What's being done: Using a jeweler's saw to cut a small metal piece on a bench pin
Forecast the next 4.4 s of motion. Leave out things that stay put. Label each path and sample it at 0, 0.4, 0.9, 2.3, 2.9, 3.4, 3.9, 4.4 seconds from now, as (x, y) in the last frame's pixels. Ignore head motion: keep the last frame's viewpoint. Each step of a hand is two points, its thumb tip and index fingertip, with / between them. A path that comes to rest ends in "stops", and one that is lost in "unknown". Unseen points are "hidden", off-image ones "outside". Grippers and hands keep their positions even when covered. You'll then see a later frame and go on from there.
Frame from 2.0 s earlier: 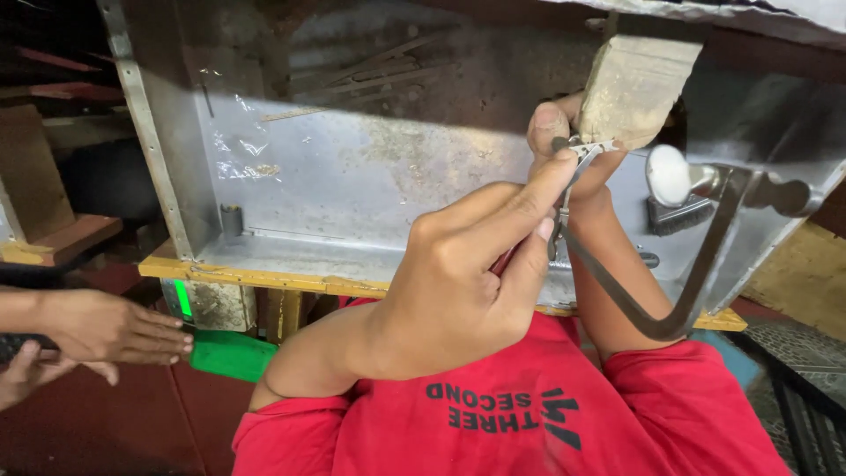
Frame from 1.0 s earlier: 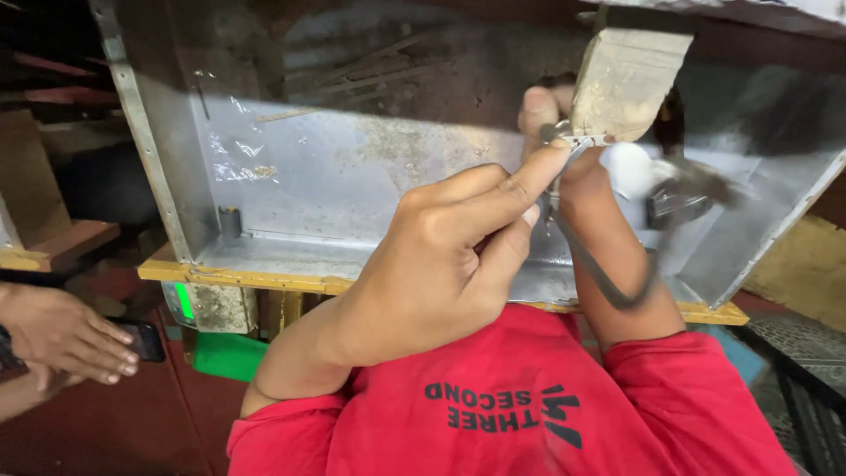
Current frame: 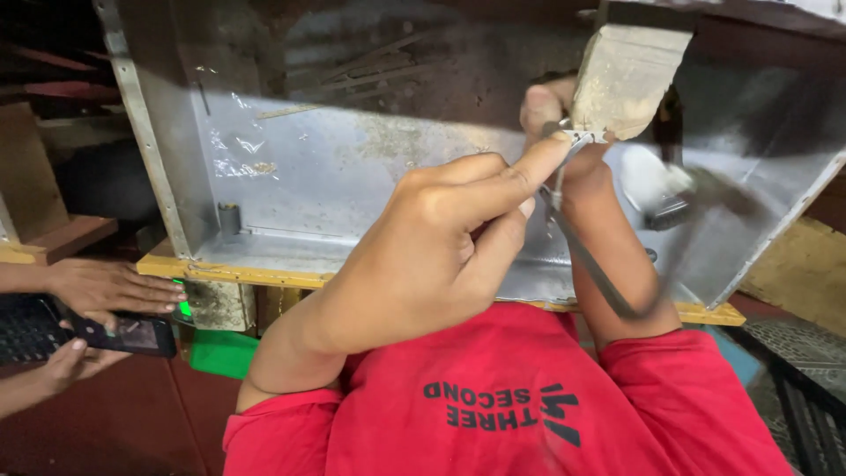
jeweler's saw: (621, 307) (594, 266) (620, 308) (618, 292) (620, 297) (597, 297) (580, 264) (615, 304)
small silver metal piece: (591, 136) (584, 138) (589, 137) (601, 141) (597, 143) (579, 138) (565, 132) (573, 141)
left hand: (512, 204)/(567, 142) (509, 202)/(568, 140) (508, 202)/(569, 140) (524, 209)/(572, 141) (525, 206)/(569, 142) (511, 202)/(554, 135) stops
right hand: (539, 95)/(561, 135) (530, 94)/(548, 142) (536, 114)/(560, 139) (536, 101)/(562, 135) (533, 109)/(558, 155) (519, 103)/(554, 150) (513, 103)/(537, 138) (520, 121)/(549, 141)

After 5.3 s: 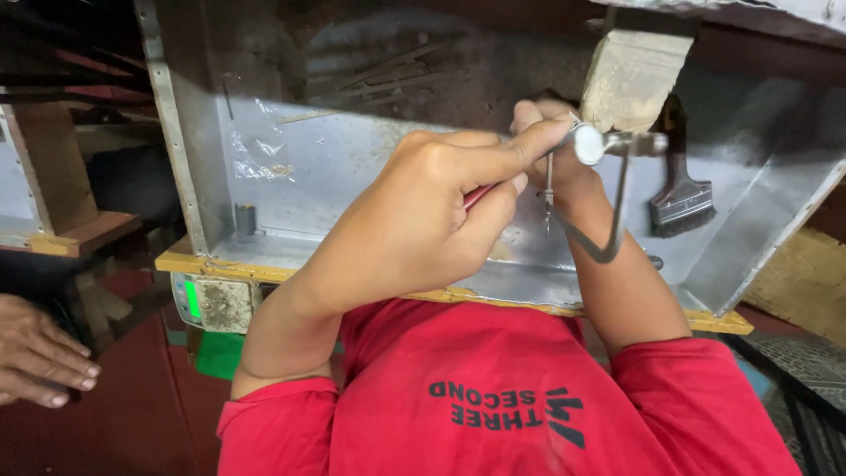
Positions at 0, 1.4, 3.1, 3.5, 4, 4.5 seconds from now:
jeweler's saw: (595, 253) (599, 250) (598, 250) (597, 256) (649, 320) (605, 249)
right hand: (518, 116)/(549, 140) (518, 115)/(546, 144) (519, 121)/(546, 138) (512, 136)/(546, 150) (580, 113)/(532, 123) (515, 124)/(535, 147)

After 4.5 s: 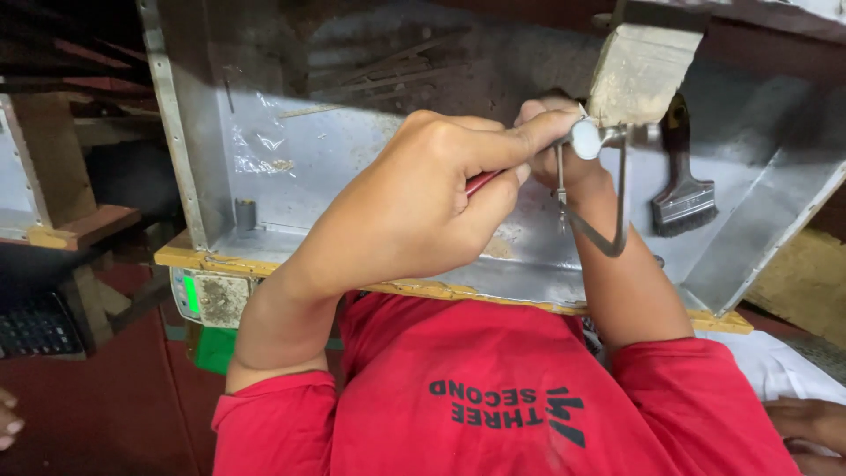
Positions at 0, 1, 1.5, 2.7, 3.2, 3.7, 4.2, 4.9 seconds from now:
jeweler's saw: (605, 247) (618, 264) (604, 240) (596, 252) (620, 283) (610, 255) (615, 269) (611, 249)
left hand: (502, 174)/(578, 123) (506, 177)/(578, 120) (502, 173)/(579, 122) (501, 180)/(574, 124) (498, 180)/(580, 121) (504, 171)/(586, 110) stops
right hand: (517, 121)/(536, 144) (527, 104)/(536, 128) (515, 133)/(537, 147) (512, 134)/(520, 117) (532, 108)/(524, 105) (526, 123)/(523, 99) (570, 113)/(529, 128) (534, 109)/(543, 129)

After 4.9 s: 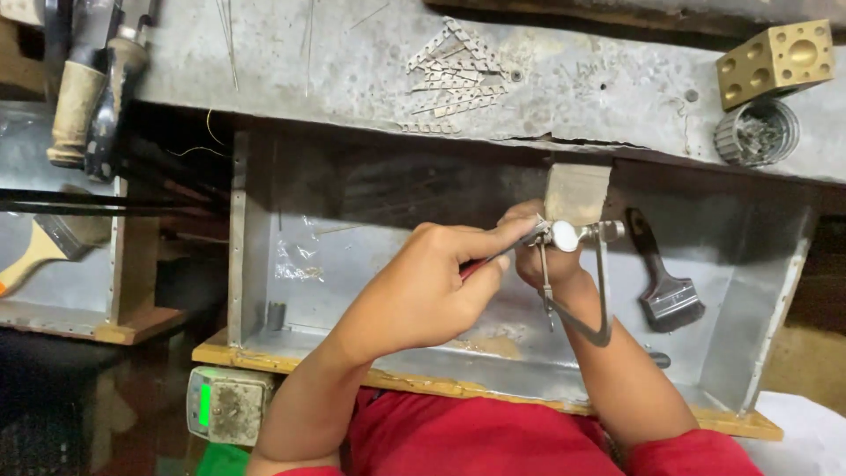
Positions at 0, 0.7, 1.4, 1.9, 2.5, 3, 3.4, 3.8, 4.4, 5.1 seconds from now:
jeweler's saw: (591, 336) (604, 367) (614, 384) (587, 338) (627, 376) (581, 335) (583, 332) (581, 326) (607, 357) (620, 369)
small silver metal piece: (545, 229) (540, 224) (539, 225) (531, 220) (538, 226) (531, 217) (533, 218) (534, 220) stops
right hand: (512, 228)/(523, 242) (519, 219)/(512, 224) (542, 230)/(513, 230) (513, 225)/(515, 237) (513, 229)/(515, 240) (513, 218)/(508, 233) (508, 223)/(505, 234) (505, 244)/(509, 244) (515, 223)/(506, 222) (517, 223)/(509, 223)

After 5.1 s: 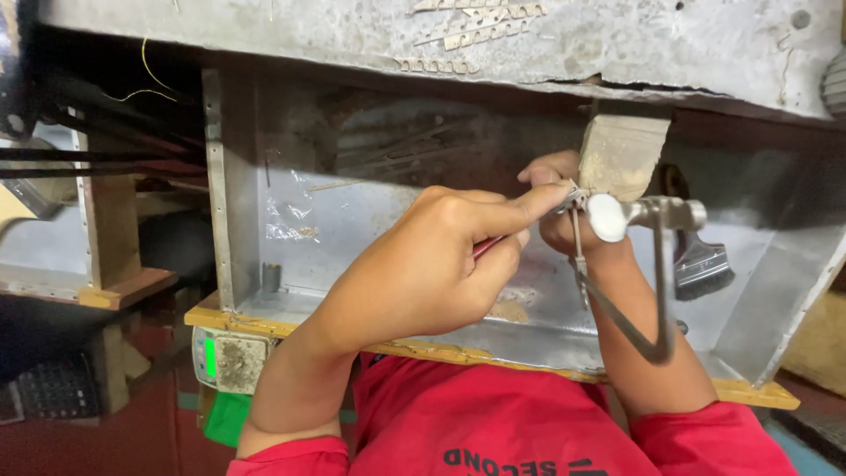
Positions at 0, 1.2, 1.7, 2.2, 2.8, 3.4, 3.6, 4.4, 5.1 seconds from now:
jeweler's saw: (645, 349) (603, 301) (619, 323) (623, 320) (634, 339) (642, 330) (625, 314) (492, 286) (763, 363)
red-handled pliers: (488, 245) (488, 242) (486, 245) (487, 243) (487, 241) (486, 240) (485, 233) (379, 212) (514, 280)
small silver metal piece: (578, 197) hidden (572, 194) (576, 191) (578, 193) (575, 193) hidden hidden (610, 209)
left hand: (501, 243)/(572, 191) (503, 240)/(570, 194) (501, 242)/(572, 192) (504, 239)/(574, 190) (501, 240)/(574, 189) (499, 238)/(571, 192) (496, 235)/(576, 192) (381, 210)/(402, 168) (549, 249)/(594, 197)
right hand: (539, 183)/(529, 182) (529, 180)/(532, 202) (532, 185)/(525, 188) (533, 179)/(525, 185) (536, 179)/(530, 187) (527, 196)/(550, 207) (536, 202)/(544, 215) (530, 174)/(574, 211) (640, 199)/(640, 236)

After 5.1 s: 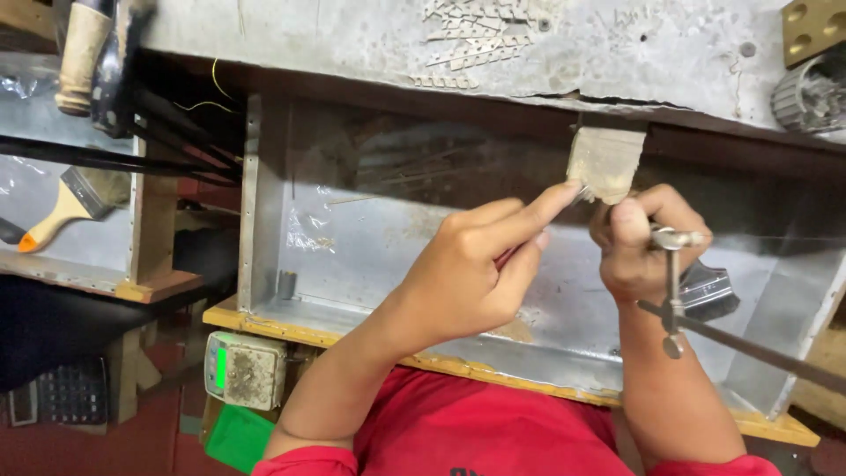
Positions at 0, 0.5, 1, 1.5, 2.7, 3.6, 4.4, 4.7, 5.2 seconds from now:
jeweler's saw: (740, 345) (637, 321) (631, 329) (704, 323) (709, 347) (658, 363) (661, 366) (667, 365) (644, 370)
red-handled pliers: (502, 259) (489, 243) (481, 228) (460, 231) (495, 277) (510, 273) (488, 255) (484, 253) (481, 248)
small silver metal piece: (587, 193) (565, 188) (559, 185) (532, 181) (568, 194) (572, 188) stops
left hand: (535, 232)/(572, 181) (518, 232)/(555, 179) (506, 224)/(558, 178) (490, 222)/(526, 175) (528, 255)/(559, 194) (535, 251)/(564, 184) (518, 241)/(561, 184) (513, 241)/(561, 183) (512, 236)/(560, 182)
right hand: (621, 194)/(624, 231) (544, 201)/(552, 222) (530, 197)/(550, 211) (555, 232)/(570, 223) (570, 208)/(563, 216) (540, 193)/(558, 221) (527, 197)/(547, 219) (527, 191)/(555, 217) (530, 189)/(546, 214)

